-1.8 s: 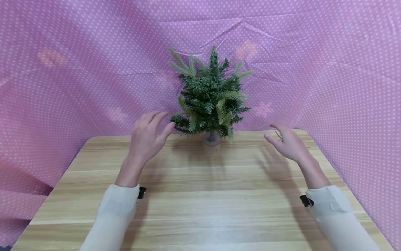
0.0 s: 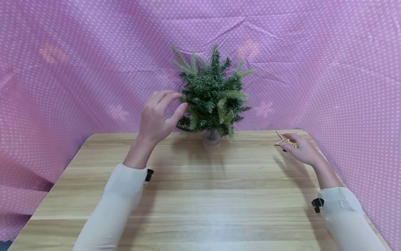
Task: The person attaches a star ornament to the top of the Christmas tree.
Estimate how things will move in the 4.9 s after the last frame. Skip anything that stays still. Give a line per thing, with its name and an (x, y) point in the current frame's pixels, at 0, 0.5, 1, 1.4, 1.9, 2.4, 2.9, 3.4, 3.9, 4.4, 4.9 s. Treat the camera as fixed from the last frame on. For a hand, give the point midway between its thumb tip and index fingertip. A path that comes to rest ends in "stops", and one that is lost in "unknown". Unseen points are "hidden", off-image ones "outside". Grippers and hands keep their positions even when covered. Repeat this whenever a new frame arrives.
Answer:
left hand: (181, 101) (186, 96) (195, 91) (198, 90) (203, 90) (207, 88) (208, 93) (208, 98) stops
right hand: (279, 138) (280, 139) (283, 140) (287, 139) (290, 138) (291, 138) (293, 142) (291, 144) (292, 146) (290, 145) (293, 147)

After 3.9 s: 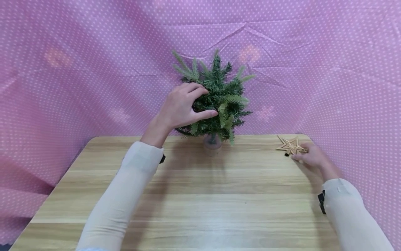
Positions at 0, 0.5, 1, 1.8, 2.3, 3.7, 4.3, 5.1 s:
gold star tree topper: (290, 146) (290, 145) (291, 146) (294, 142) (291, 138) (286, 128) (283, 124) (280, 116)
right hand: (293, 150) (292, 149) (294, 152) (296, 147) (293, 144) (288, 132) (284, 129) (280, 123)

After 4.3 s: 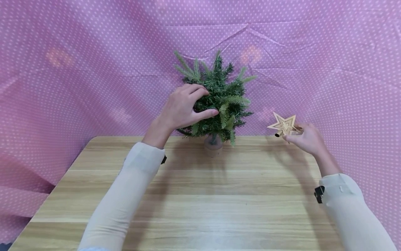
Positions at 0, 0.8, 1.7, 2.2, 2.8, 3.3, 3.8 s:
gold star tree topper: (284, 125) (281, 117) (279, 110) (279, 106) (277, 99) (276, 93) (275, 89)
right hand: (285, 130) (281, 124) (279, 117) (280, 113) (278, 106) (276, 101) (275, 98)

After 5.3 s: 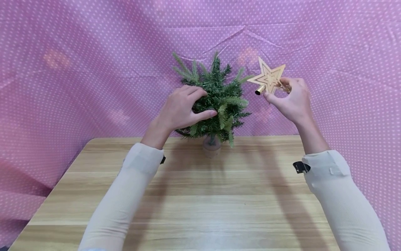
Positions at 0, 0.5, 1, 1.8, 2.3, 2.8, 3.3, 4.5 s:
gold star tree topper: (269, 78) (266, 72) (263, 65) (255, 56) (251, 51) (244, 44) (239, 41) (231, 37)
right hand: (268, 87) (266, 81) (262, 75) (255, 66) (251, 61) (243, 54) (237, 52) (232, 46)

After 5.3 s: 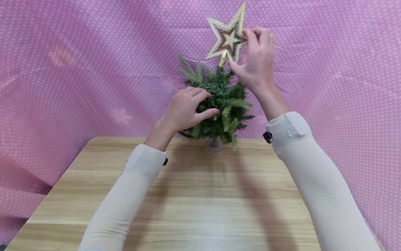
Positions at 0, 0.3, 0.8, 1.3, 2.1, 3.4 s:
gold star tree topper: (230, 40) (229, 40) (228, 42) (227, 42) (224, 45) (222, 46)

